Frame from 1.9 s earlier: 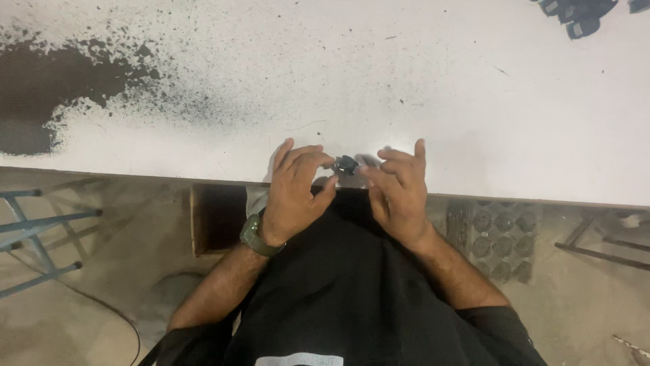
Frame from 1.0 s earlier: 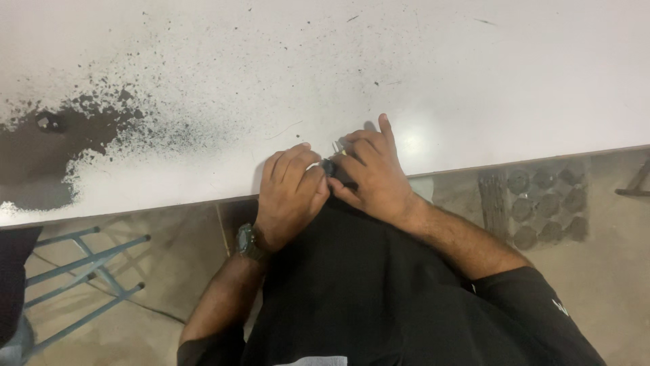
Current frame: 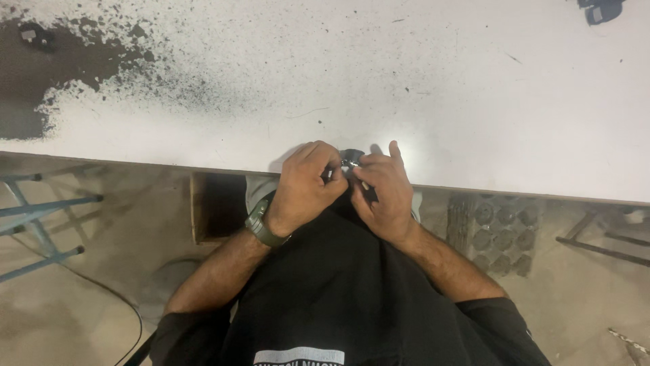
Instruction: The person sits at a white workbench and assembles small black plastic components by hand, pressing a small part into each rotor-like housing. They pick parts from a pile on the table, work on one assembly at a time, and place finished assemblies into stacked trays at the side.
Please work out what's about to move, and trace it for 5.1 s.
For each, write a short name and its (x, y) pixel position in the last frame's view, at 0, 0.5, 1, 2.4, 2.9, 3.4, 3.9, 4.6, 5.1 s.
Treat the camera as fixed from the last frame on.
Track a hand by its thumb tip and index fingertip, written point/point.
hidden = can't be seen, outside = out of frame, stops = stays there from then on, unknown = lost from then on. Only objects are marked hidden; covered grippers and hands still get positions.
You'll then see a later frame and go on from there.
small black plastic housing: (351, 158) (381, 53) stops
small black plastic housing: (36, 37) (36, 37) (198, 73) (353, 162) (355, 162) (355, 162) (352, 160) (349, 156) (349, 153)
small hand blade tool with a pale band: (364, 184) (449, 96) (400, 139) (375, 156) (368, 191) (366, 191) hidden hidden (370, 145)
left hand: (337, 169)/(332, 166) (289, 86)/(279, 74) (213, 82)/(208, 59) (340, 175)/(343, 163) (341, 175)/(342, 168) (345, 171)/(344, 167) (342, 171)/(343, 167) (338, 167)/(341, 163) (339, 167)/(337, 139)
right hand: (355, 180)/(357, 171) (449, 95)/(450, 86) (403, 138)/(398, 133) (358, 178)/(365, 164) (358, 184)/(363, 176) (356, 184)/(360, 178) (359, 183)/(360, 182) (357, 179)/(356, 175) (370, 168)/(367, 149)

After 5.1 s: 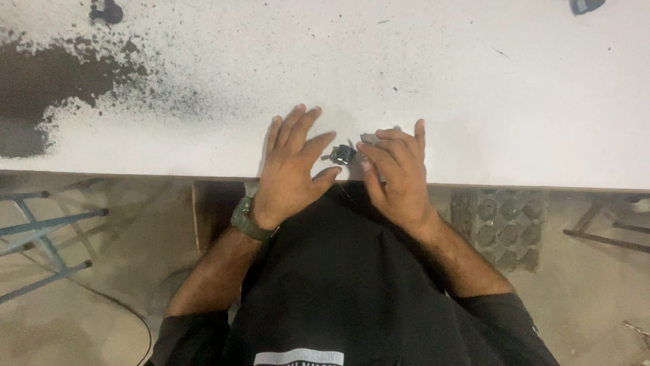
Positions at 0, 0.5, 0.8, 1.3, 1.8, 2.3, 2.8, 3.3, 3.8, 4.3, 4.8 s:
small black plastic housing: (343, 155) (345, 166) (339, 162) (340, 163) (350, 161) (365, 150) outside hidden hidden hidden hidden
small black plastic housing: (106, 11) (106, 11) (106, 11) (106, 11) (104, 10) (103, 8) (102, 7) (350, 149) (357, 155) stops
small hand blade tool with a pale band: (364, 145) (363, 148) (362, 150) (360, 149) (363, 190) (381, 172) (441, 118) (366, 133) (377, 154) (365, 188) (364, 190)
left hand: (333, 168)/(330, 141) (332, 165)/(332, 161) (319, 166)/(319, 164) (321, 162)/(318, 159) (338, 171)/(331, 169) (348, 161)/(340, 159) outside (335, 160)/(341, 151) (339, 173)/(336, 164) (340, 173)/(339, 168) (343, 171)/(342, 165)
right hand: (365, 168)/(360, 149) (344, 180)/(348, 158) (341, 179)/(350, 158) (344, 178)/(350, 157) (355, 187)/(359, 175) (377, 164)/(374, 156) (438, 120)/(447, 111) (353, 176)/(360, 144) (355, 176)/(364, 156) (356, 181)/(361, 173) (354, 182)/(357, 176)

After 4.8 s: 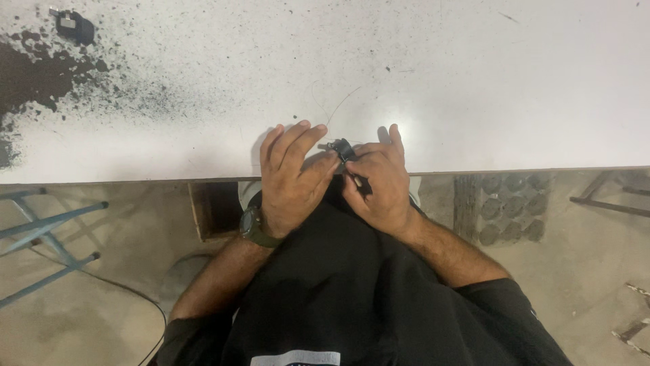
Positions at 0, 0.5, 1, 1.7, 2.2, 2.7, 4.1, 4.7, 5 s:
small black plastic housing: (74, 27) (74, 27) (74, 27) (74, 27) (74, 27) (74, 27) (331, 145) (341, 150) (339, 150)
small hand blade tool with a pale band: (359, 181) (360, 172) (361, 162) (358, 132) (349, 132) (362, 182) (352, 124) (359, 134) (370, 157)
left hand: (336, 162)/(334, 157) (329, 162)/(329, 159) (321, 157)/(316, 143) (318, 156)/(319, 152) (322, 153)/(319, 153) (334, 164)/(328, 160) (342, 154)/(322, 135) (328, 162)/(326, 155) (328, 164)/(325, 160)
right hand: (348, 173)/(351, 167) (348, 173)/(347, 172) (358, 166)/(348, 164) (337, 160)/(346, 141) (338, 170)/(344, 144) (352, 178)/(357, 169) (338, 164)/(340, 132) (339, 164)/(350, 140) (361, 165)/(358, 157)

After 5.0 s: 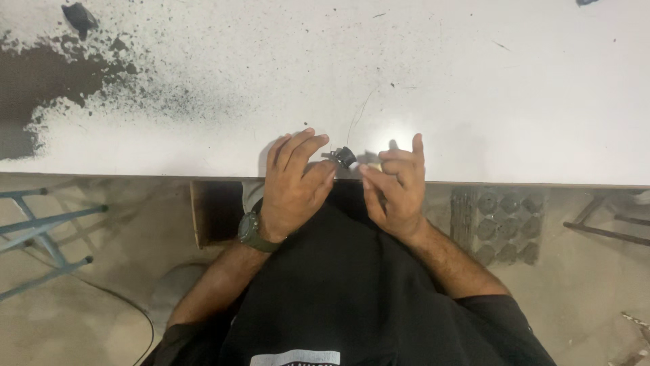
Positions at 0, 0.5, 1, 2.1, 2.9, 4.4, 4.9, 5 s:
small hand blade tool with a pale band: (373, 166) (361, 187) (360, 188) (360, 189) hidden (353, 142) (358, 187) (357, 186)
left hand: (332, 171)/(329, 167) (333, 171)/(333, 168) (333, 169)/(332, 163) (332, 167)/(331, 164) (330, 168)/(333, 164) (321, 156)/(318, 155) (332, 166)/(328, 165) (331, 165)/(327, 164)
right hand: (363, 173)/(362, 165) (352, 181)/(356, 174) (349, 182)/(354, 176) (350, 181)/(354, 177) (350, 173)/(349, 173) (339, 174)/(348, 152) (349, 182)/(352, 171) (349, 182)/(352, 171)

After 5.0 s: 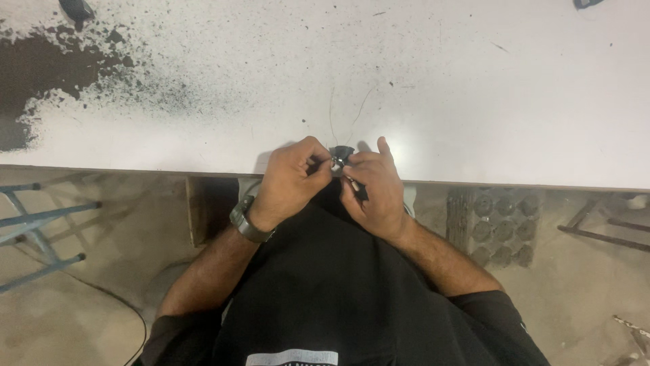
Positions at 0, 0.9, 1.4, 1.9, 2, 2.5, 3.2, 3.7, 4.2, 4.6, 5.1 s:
small black plastic housing: (341, 156) (481, 42) stops
small black plastic housing: outside outside (321, 114) (347, 152) (343, 149) (342, 150) (341, 150) (339, 151) (343, 147) (341, 149) (341, 154)
small hand blade tool with a pale band: (354, 185) (426, 128) (370, 131) (356, 137) (358, 138) (356, 181) (353, 181) (355, 165) (357, 149) (358, 137) (356, 138)
left hand: (329, 163)/(325, 162) outside (328, 127)/(319, 108) (326, 158)/(335, 141) (326, 159)/(329, 150) (329, 163)/(327, 158) (329, 161)/(327, 155) (326, 162)/(329, 157) (330, 151)/(328, 141) (319, 158)/(319, 154) (320, 158)/(319, 157)
right hand: (346, 180)/(350, 170) (423, 131)/(432, 119) (347, 167)/(360, 138) (338, 165)/(351, 145) (339, 164)/(352, 144) (347, 176)/(350, 165) (345, 176)/(348, 167) (345, 172)/(343, 171) (347, 163)/(355, 140) (337, 165)/(348, 147) (341, 168)/(347, 149)

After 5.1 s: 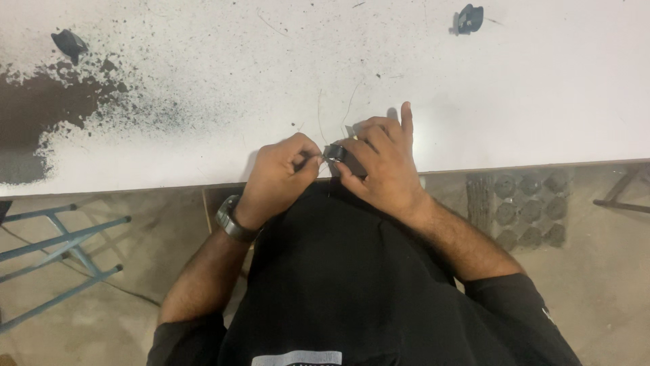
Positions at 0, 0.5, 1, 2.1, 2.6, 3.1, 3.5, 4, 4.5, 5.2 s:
small black plastic housing: (334, 154) (342, 153) (350, 149) (508, 8) stops
small black plastic housing: (69, 45) (69, 45) hidden (320, 142) (326, 150) (333, 160) (327, 161) stops
small hand blade tool with a pale band: (352, 134) (358, 182) (367, 176) (360, 126) (342, 129) (340, 140) (343, 147) (351, 185) (350, 185) hidden
left hand: (318, 158)/(316, 158) (329, 162)/(323, 160) (343, 160)/(336, 156) (327, 146)/(319, 123) (318, 166)/(309, 131) (317, 162)/(320, 150) (316, 170)/(313, 161) (320, 175)/(318, 169) (326, 172)/(325, 172) (321, 171)/(321, 167)
right hand: (340, 166)/(343, 147) (350, 179)/(351, 168) (361, 167)/(358, 158) (369, 149)/(358, 136) (337, 163)/(331, 136) (331, 175)/(331, 151) (337, 176)/(332, 155) (342, 179)/(342, 170) (339, 181)/(338, 173) (341, 181)/(337, 182)

